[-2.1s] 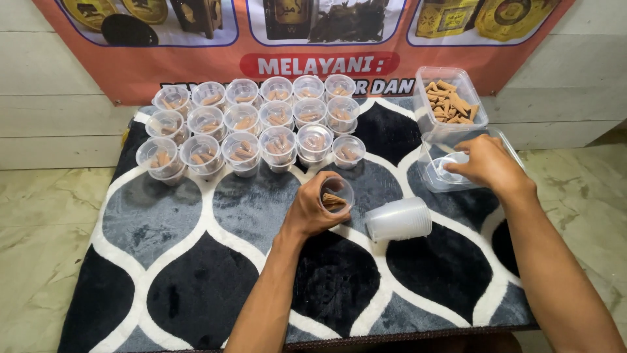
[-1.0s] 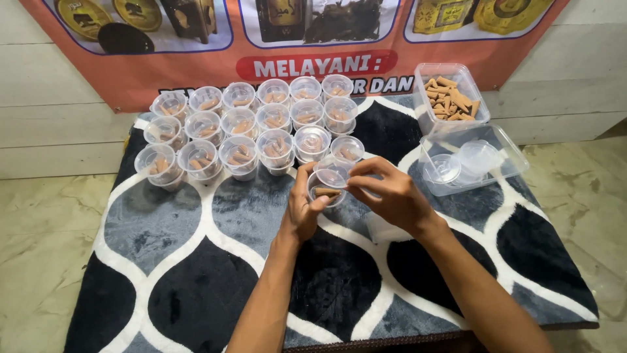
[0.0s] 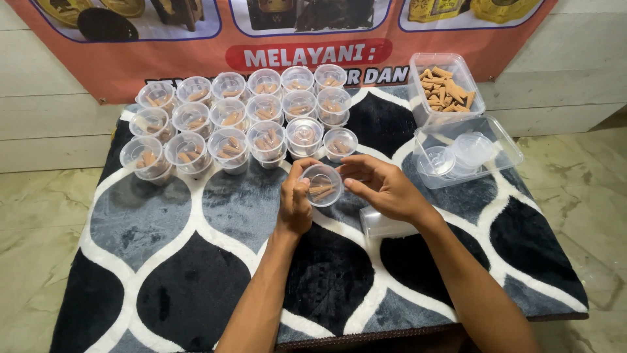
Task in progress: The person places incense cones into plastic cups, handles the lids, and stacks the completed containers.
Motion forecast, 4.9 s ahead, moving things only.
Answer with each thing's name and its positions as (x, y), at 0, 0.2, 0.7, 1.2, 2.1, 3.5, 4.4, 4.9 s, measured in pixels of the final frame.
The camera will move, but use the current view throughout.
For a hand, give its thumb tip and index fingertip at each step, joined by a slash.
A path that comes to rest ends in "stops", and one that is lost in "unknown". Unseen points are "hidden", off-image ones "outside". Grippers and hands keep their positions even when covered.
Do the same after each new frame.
clear plastic cup with incense cones: (321, 186) (328, 188) (342, 183) (342, 188) (331, 197) (327, 193) (333, 196) (335, 185)
round clear plastic lid: (321, 183) (328, 184) (342, 178) (342, 183) (331, 191) (328, 189) (334, 190) (334, 181)
left hand: (307, 181)/(321, 167) (314, 184)/(325, 165) (338, 178)/(332, 160) (341, 176)/(339, 169) (346, 181)/(335, 183) (312, 159)/(328, 185) (315, 165)/(327, 193) (341, 172)/(329, 175)
right hand: (349, 184)/(339, 162) (338, 191)/(329, 168) (341, 180)/(332, 166) (343, 185)/(333, 161) (340, 205)/(330, 190) (336, 201)/(341, 203) (333, 199)/(348, 203) (337, 211)/(331, 163)

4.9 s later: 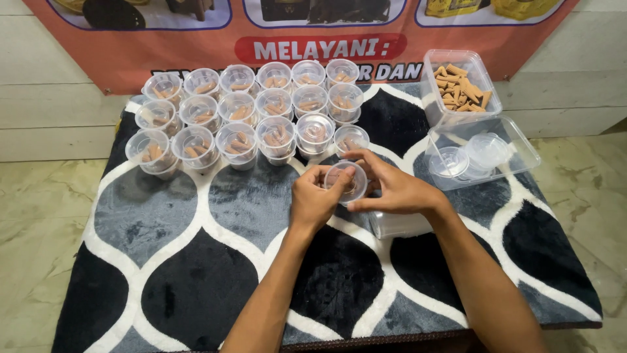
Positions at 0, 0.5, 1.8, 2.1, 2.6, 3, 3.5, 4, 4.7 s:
clear plastic cup with incense cones: (346, 184) (358, 144) (351, 138) stops
round clear plastic lid: (346, 180) (360, 139) (352, 133) stops
stack of empty plastic cups: (401, 223) (401, 223) (397, 203) (393, 199) (282, 193) (249, 216) stops
clear plastic cup: hidden hidden (357, 199) (333, 191) (381, 272) (366, 248) (345, 176) (353, 202) (353, 207)
left hand: (351, 171)/(339, 173) (329, 159)/(341, 172) (372, 216)/(363, 181) (347, 212)/(334, 169) (376, 308)/(389, 238) (364, 287)/(361, 212) (361, 193)/(327, 163) (367, 218)/(352, 186) (373, 223)/(360, 196)
right hand: (347, 211)/(341, 161) (358, 161)/(367, 133) (392, 223)/(385, 183) (387, 219)/(385, 177) (275, 214)/(280, 169) (338, 201)/(342, 198) (415, 152)/(411, 144) (455, 141)/(455, 131) (443, 111)/(436, 101)

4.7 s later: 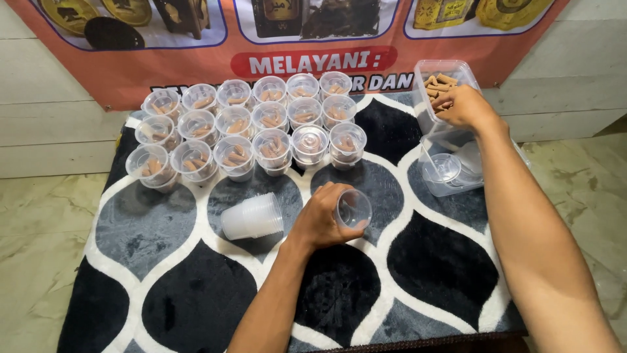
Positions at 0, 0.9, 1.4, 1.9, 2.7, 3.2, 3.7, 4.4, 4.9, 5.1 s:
clear plastic cup: (352, 209) (344, 196) (343, 194) (346, 203) (342, 198) (343, 196) (344, 199) (343, 200) (341, 198) (337, 196)
brown incense cone: hidden (383, 147) (348, 202) (352, 212) (344, 208) (347, 208) (349, 208) (349, 211) (346, 207) (343, 205)
brown incense cone: hidden hidden hidden hidden (368, 159) (336, 200) (337, 203) (337, 206) stops
brown incense cone: hidden hidden hidden hidden hidden hidden hidden (446, 85) (391, 116) (334, 196)
left hand: (371, 224)/(358, 198) (361, 208)/(347, 182) (362, 211)/(345, 178) (357, 219)/(343, 187) (362, 206)/(343, 181) (353, 203)/(346, 182) (358, 214)/(348, 182) (358, 212)/(348, 181) (361, 209)/(343, 182) (359, 207)/(341, 182)
right hand: (437, 114)/(430, 105) (389, 155)/(389, 146) (362, 190)/(360, 179) (437, 108)/(442, 105) (377, 158)/(374, 155) (340, 202)/(338, 196) (449, 107)/(442, 105) (456, 92)/(452, 89) (403, 121)/(401, 120) (348, 194)/(343, 189)

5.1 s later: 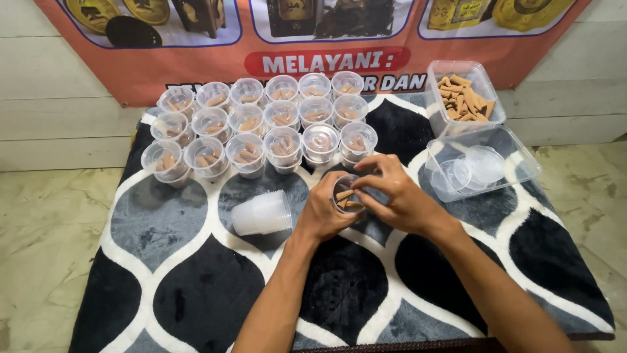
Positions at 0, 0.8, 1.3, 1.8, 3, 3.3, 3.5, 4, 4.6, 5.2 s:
brown incense cone: hidden hidden hidden (467, 74) (347, 190) hidden hidden hidden hidden hidden
brown incense cone: hidden hidden hidden hidden hidden hidden (461, 96) (346, 186) (346, 193) (345, 194)
round clear plastic lid: hidden hidden hidden hidden hidden hidden hidden (459, 173) (462, 166) (473, 153)
left hand: (369, 206)/(352, 181) (369, 211)/(357, 180) (370, 212)/(358, 181) (353, 192)/(348, 175) (345, 192)/(352, 182) (346, 189)/(352, 181) (341, 188)/(353, 182) (333, 185)/(352, 179) (342, 182)/(351, 180) (340, 182)/(351, 179)
right hand: (359, 193)/(354, 188) (453, 111)/(447, 113) (452, 115)/(454, 104) (463, 73)/(474, 69) (469, 90)/(467, 86) (452, 113)/(459, 104) (459, 99)/(460, 100) (357, 194)/(354, 179) (455, 156)/(461, 151) (468, 153)/(480, 136)

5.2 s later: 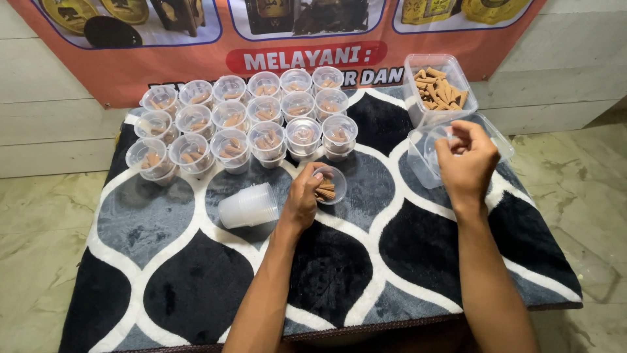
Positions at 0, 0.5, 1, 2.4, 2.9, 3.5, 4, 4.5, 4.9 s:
round clear plastic lid: (446, 142) (326, 177) (321, 174) (329, 174) (332, 182) (333, 182) (334, 187) stops
left hand: (321, 175)/(332, 173) (306, 177)/(324, 165) (301, 179)/(322, 159) (313, 178)/(325, 163) (311, 176)/(331, 164) (332, 177)/(331, 164) (329, 170)/(336, 168) stops
right hand: (441, 143)/(452, 126) (340, 189)/(332, 196) (339, 195)/(329, 187) (322, 197)/(315, 191) (332, 181)/(332, 166) (331, 182)/(331, 170) (338, 169)/(331, 171) (338, 168)/(333, 177) (332, 172)/(328, 178)

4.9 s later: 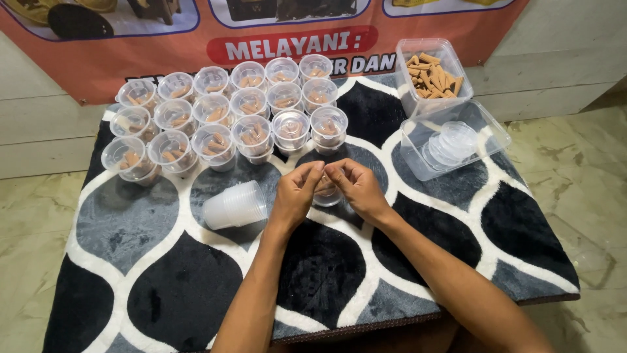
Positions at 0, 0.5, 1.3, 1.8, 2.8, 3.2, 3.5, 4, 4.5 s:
clear plastic cup: (326, 187) (326, 188) (333, 171) (353, 163) (348, 90) (343, 79) stops
round clear plastic lid: (326, 182) (326, 183) (334, 167) (353, 159) (349, 85) (344, 74) stops
left hand: (323, 163)/(330, 163) (326, 161)/(330, 166) (327, 162)/(329, 164) (304, 154)/(322, 163) (308, 158)/(331, 174) (303, 158)/(330, 173) (305, 158)/(329, 173) (334, 178)/(336, 183) (339, 189)/(341, 189)
right hand: (324, 164)/(321, 170) (327, 164)/(319, 168) (327, 177)/(336, 149) (337, 179)/(360, 142) (347, 113)/(354, 114) (347, 114)/(349, 103) (366, 131)/(355, 116) (356, 168)/(360, 152) (343, 168)/(341, 161)

